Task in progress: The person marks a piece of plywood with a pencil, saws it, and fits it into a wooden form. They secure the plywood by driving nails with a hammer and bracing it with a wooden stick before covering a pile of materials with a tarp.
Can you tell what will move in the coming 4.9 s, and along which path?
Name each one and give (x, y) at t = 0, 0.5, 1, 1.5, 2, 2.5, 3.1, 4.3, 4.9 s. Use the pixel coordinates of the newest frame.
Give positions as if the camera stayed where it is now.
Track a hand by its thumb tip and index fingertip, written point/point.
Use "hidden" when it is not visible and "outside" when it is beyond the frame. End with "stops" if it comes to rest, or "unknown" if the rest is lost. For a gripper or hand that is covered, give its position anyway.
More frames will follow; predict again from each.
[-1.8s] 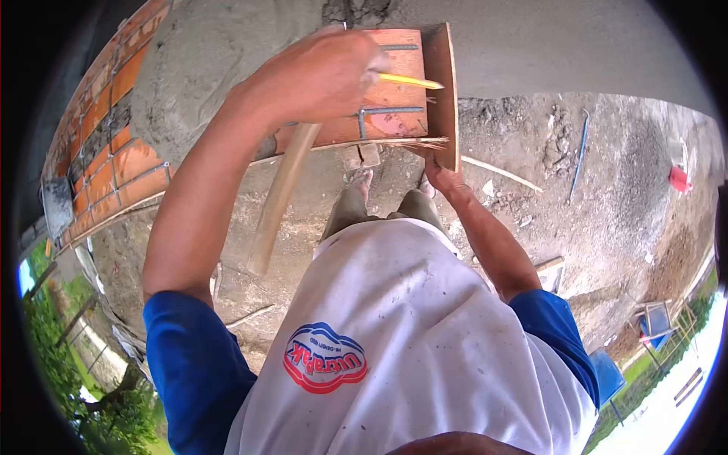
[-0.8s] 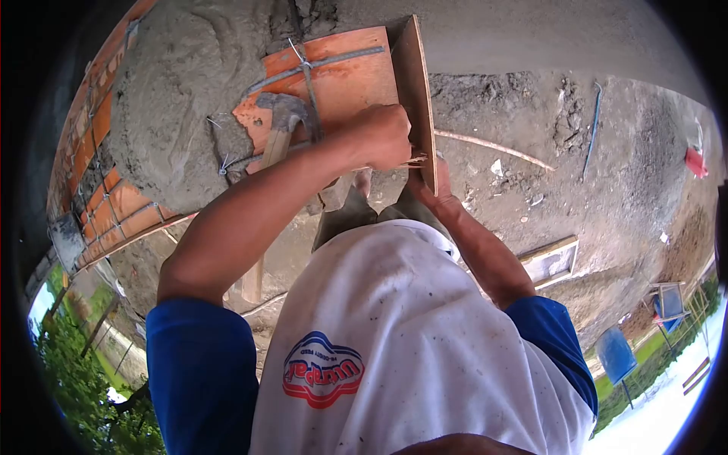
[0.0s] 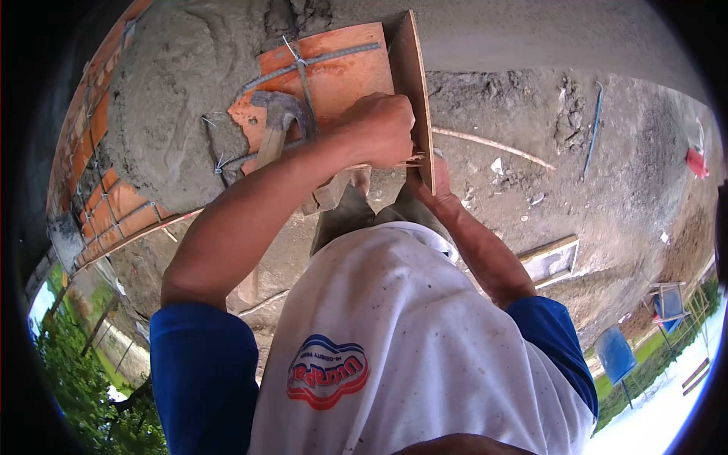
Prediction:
yellow pencil: hidden hidden hidden hidden hidden (370, 239) (398, 270) (386, 256) (389, 154)
rectangular plywood piece: (413, 93) (419, 102) (425, 114) (436, 120) (423, 115) (408, 93) (415, 100) (419, 104) (429, 98)
left hand: (393, 138)/(390, 137) (321, 209)/(325, 206) (290, 132)/(293, 129) (291, 136)/(293, 134) (315, 166)/(316, 164) (362, 247)/(364, 244) (393, 277)/(394, 272) (379, 264)/(383, 258) (385, 165)/(385, 157)
right hand: (411, 163)/(415, 127) (413, 168)/(415, 131) (412, 182)/(416, 137) (407, 176)/(414, 142) (409, 175)/(421, 128) (412, 164)/(421, 121) (407, 160)/(406, 150) (406, 158)/(406, 152) (402, 159)/(405, 141)

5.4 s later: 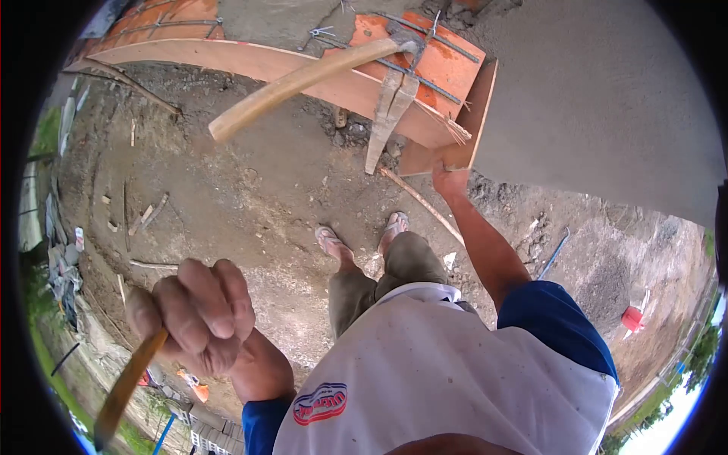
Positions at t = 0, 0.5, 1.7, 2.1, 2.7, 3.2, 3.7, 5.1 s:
rectangular plywood piece: (472, 123) (443, 228) (67, 214) (60, 209) (61, 141) (99, 114) (99, 117) (134, 383)
right hand: (439, 158)/(445, 154) (453, 240)/(456, 233) (66, 187)/(69, 186) (51, 183)/(52, 181) (63, 132)/(65, 128) (100, 110)/(102, 109) (100, 109)/(103, 107) (120, 379)/(121, 380)

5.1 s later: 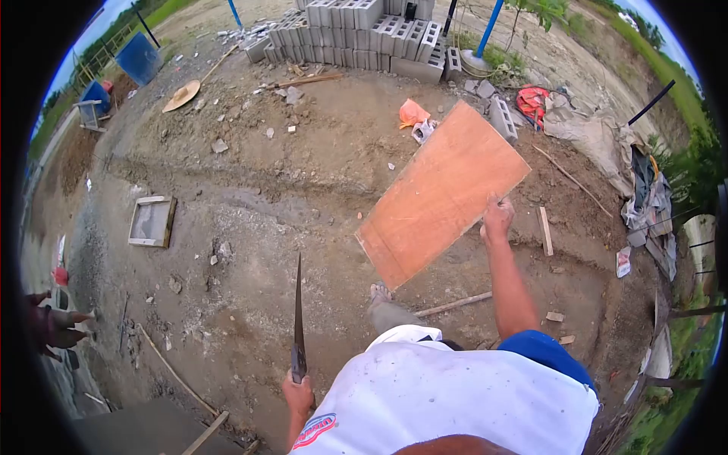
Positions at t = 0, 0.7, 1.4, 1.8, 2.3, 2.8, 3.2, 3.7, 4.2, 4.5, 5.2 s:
rectangular plywood piece: (441, 193) (340, 83) (338, 13) outside outside (340, 2) (339, 3) (335, 13) (337, 5) stops
black-handled hand saw: (298, 324) (238, 109) outside outside outside outside outside outside outside outside outside
left hand: (305, 379)/(303, 373) (225, 153)/(225, 153) (281, 6)/(281, 8) outside outside outside outside outside outside outside outside
right hand: (489, 193)/(490, 186) (388, 63)/(390, 62) (374, 7)/(377, 10) (356, 3)/(359, 6) (357, 6)/(362, 11) (361, 10)/(361, 13) (360, 10)/(357, 12) (358, 22)/(358, 25) (357, 13)/(358, 16) stops

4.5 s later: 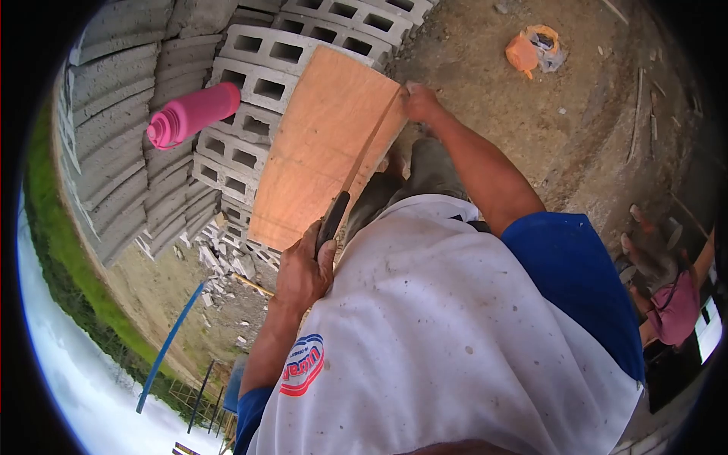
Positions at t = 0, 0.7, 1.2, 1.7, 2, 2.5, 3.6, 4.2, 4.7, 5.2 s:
black-handled hand saw: (354, 173) (366, 151) (383, 118) (373, 130) (379, 122) (383, 114) (365, 131) (370, 133) (363, 138) (353, 153)
left hand: (331, 242)/(320, 222) (352, 196)/(341, 183) (372, 150)/(359, 141) (362, 171)/(349, 167) (372, 148)/(360, 146) (376, 143)/(361, 144) (361, 156)/(349, 152) (359, 173)/(347, 170) (353, 165)/(340, 160) (345, 182)/(334, 176)
right hand: (401, 95)/(403, 90) (403, 96)/(404, 93) (403, 95)/(408, 92) (400, 104)/(405, 101) (397, 107)/(404, 102) (395, 103)/(402, 99) (378, 121)/(405, 96) (379, 127)/(411, 101) (376, 119)/(407, 93) (375, 120)/(407, 94)

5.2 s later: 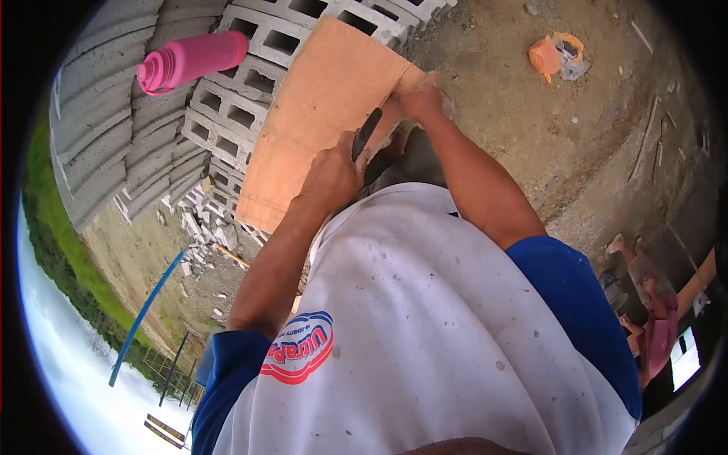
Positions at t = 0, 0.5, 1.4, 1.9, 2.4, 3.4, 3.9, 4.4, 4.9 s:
rectangular plywood piece: (321, 114) (320, 119) (340, 100) (337, 102) (336, 101) (341, 104) (338, 109) (340, 105) (339, 121)
black-handled hand saw: (373, 118) (363, 133) (396, 112) (325, 187) (366, 143) (362, 150) (333, 195) (366, 134) (230, 160)
left hand: (359, 150)/(346, 142) (347, 179)/(337, 164) (373, 157)/(366, 134) (300, 254)/(291, 226) (340, 194)/(333, 172) (347, 192)/(335, 169) (318, 236)/(307, 219) (352, 165)/(348, 147) (244, 305)/(220, 268)
right hand: (394, 91)/(433, 70) (397, 99)/(436, 79) (405, 104)/(407, 104) (401, 120)/(401, 109) (388, 100)/(402, 102) (389, 107)/(401, 110) (391, 111)/(403, 111) (391, 112)/(408, 112) (381, 137)/(381, 135)

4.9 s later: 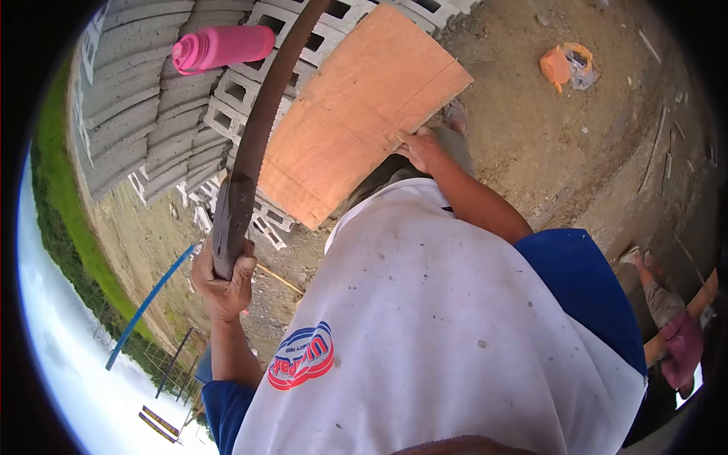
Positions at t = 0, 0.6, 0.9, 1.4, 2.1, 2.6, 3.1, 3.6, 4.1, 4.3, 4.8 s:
rectangular plywood piece: (358, 114) (223, 189) (307, 178) (312, 189) stops
black-handled hand saw: (259, 125) (231, 411) (300, 319) (294, 271) (272, 226) (279, 227) (293, 248) (294, 255) (283, 251) (271, 240) (283, 256)
left hand: (256, 261)/(236, 228) (315, 436)/(304, 414) (348, 353)/(354, 343) (319, 299)/(317, 289) (289, 240)/(292, 236) (297, 244)/(300, 241) (309, 270)/(312, 266) (315, 286)/(320, 284) (294, 269)/(307, 271) (284, 253)/(297, 256) (296, 277)/(308, 279)
right hand: (397, 130)/(397, 129) (140, 175)/(147, 160) (257, 191)/(254, 187) (269, 177)/(262, 173) (275, 181)/(267, 178) stops

